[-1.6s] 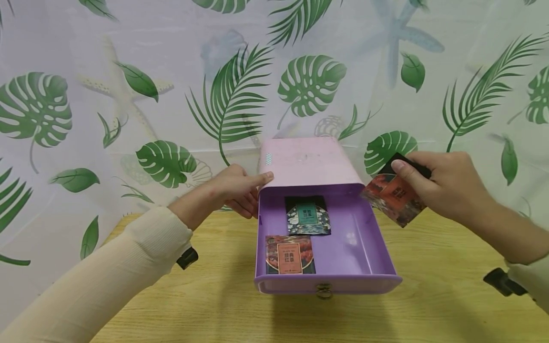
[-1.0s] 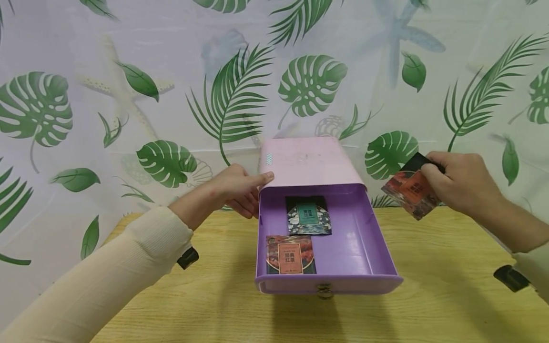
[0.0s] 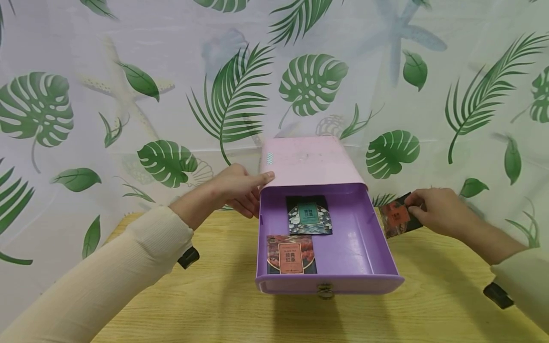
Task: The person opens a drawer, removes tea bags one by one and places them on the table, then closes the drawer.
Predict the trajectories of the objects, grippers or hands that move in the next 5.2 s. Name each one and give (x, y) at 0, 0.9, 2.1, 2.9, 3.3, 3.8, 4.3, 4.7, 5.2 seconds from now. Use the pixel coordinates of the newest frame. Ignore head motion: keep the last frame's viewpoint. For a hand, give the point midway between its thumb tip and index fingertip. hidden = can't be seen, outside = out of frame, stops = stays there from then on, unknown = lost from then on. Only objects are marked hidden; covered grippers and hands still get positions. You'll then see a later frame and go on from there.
red tea bag packet: (397, 217) hidden (393, 235) (386, 223) (384, 219) (388, 224) stops

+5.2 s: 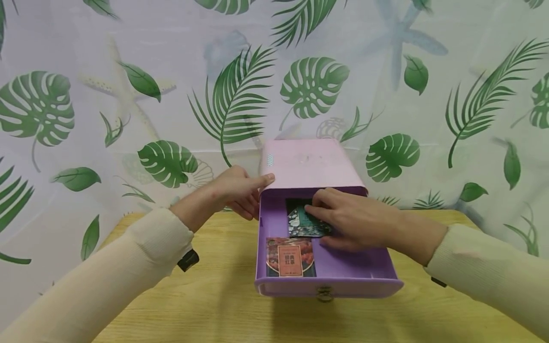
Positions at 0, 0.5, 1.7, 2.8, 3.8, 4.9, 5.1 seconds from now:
green tea bag packet: (309, 218) (310, 219) (321, 214) (348, 208) (383, 198) (404, 195) (413, 194)
right hand: (317, 221) (316, 218) (328, 206) (354, 199) (385, 185) (410, 189) (415, 192)

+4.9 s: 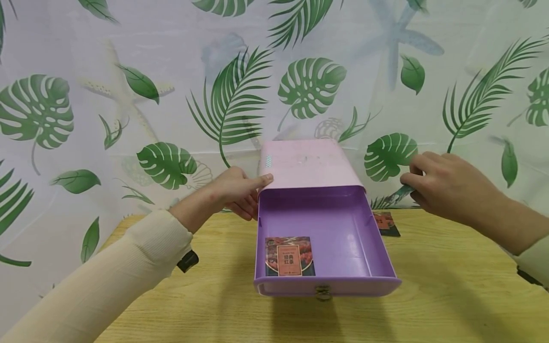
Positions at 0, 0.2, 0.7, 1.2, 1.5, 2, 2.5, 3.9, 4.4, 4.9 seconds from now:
green tea bag packet: (401, 193) (410, 193) (427, 210) (447, 233) (449, 266) (438, 279) (437, 278) (431, 246) (419, 231) (416, 226)
right hand: (407, 188) (413, 190) (432, 202) (437, 218) (428, 235) (414, 247) (407, 246) (416, 252) (410, 238) (399, 230)

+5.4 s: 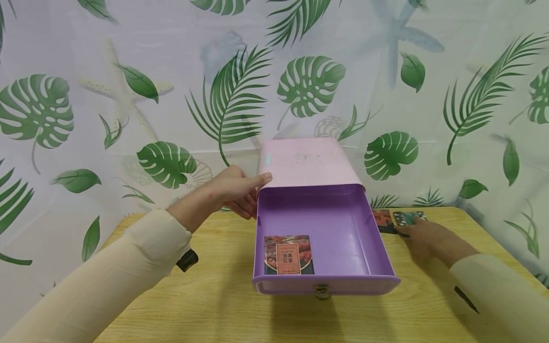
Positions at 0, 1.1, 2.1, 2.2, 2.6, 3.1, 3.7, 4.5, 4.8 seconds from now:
green tea bag packet: (411, 222) (405, 217) stops

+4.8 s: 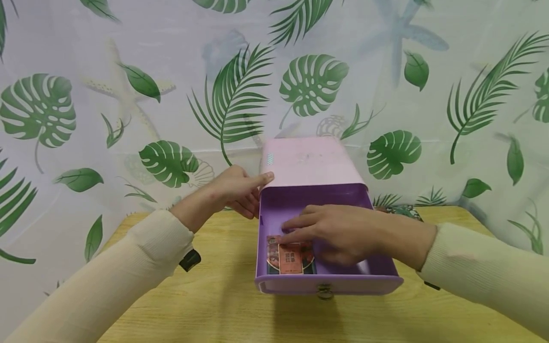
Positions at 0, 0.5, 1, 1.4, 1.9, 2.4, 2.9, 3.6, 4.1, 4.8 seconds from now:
red tea bag packet: (290, 256) (289, 256) (295, 244) (309, 226) (332, 195) (358, 168) (389, 156) (426, 160) (433, 170) (439, 192)
right hand: (305, 241) (298, 247) (310, 230) (323, 219) (344, 193) (370, 172) (398, 164) (431, 154) (435, 163) (444, 183)

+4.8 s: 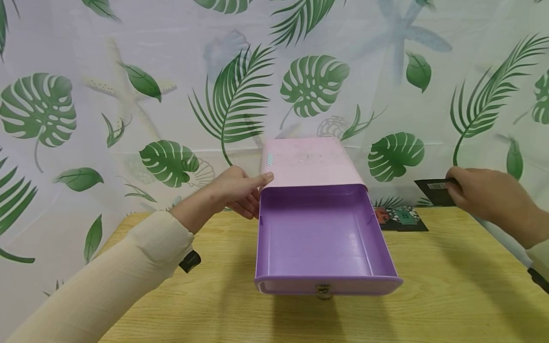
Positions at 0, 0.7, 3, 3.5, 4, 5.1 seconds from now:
red tea bag packet: (439, 192) (453, 218) hidden hidden (436, 219) hidden
right hand: (444, 184) (458, 209) unknown

